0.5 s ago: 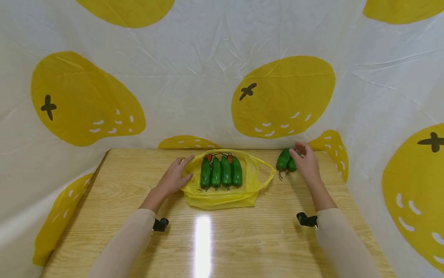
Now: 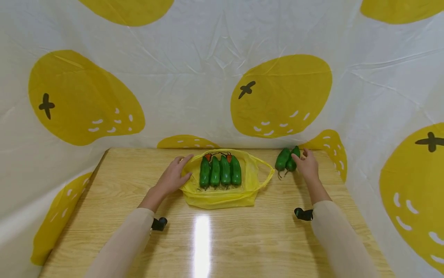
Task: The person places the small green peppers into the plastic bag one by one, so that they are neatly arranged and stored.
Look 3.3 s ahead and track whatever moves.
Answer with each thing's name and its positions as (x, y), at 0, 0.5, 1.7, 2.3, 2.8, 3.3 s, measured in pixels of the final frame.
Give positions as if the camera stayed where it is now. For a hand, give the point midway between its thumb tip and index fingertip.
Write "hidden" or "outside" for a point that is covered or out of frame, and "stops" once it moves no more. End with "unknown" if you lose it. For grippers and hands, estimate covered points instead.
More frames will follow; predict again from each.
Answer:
small green pepper: (293, 158) (294, 158) (301, 160) (287, 155) (262, 158) (240, 164)
right hand: (305, 150) (304, 157) (309, 159) (294, 153) (269, 156) (245, 162)

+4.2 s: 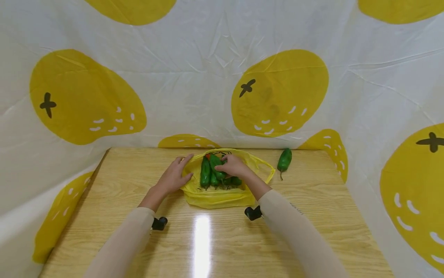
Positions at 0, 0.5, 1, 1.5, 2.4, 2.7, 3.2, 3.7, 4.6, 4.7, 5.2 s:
small green pepper: (284, 160) (284, 160) (284, 160) (284, 160) (284, 160) (284, 160) (284, 160) (284, 160) (287, 159) (288, 160) (294, 158)
right hand: (221, 164) (219, 164) (217, 166) (217, 166) (229, 155) (245, 151) (284, 148) (291, 152) (292, 160) (293, 162) (301, 160)

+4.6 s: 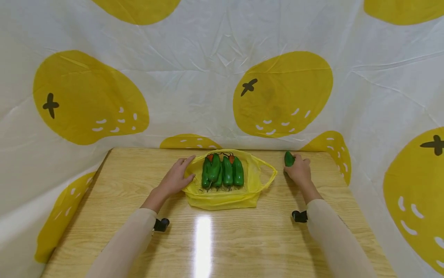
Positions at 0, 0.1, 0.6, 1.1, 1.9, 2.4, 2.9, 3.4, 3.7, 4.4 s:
small green pepper: (289, 161) (290, 161) (296, 160) (292, 156) (274, 154) (254, 159) (237, 167) (230, 168) (228, 167) (225, 167)
right hand: (295, 162) (296, 163) (303, 162) (298, 157) (280, 153) (260, 160) (244, 167) (234, 166) (232, 165) (229, 165)

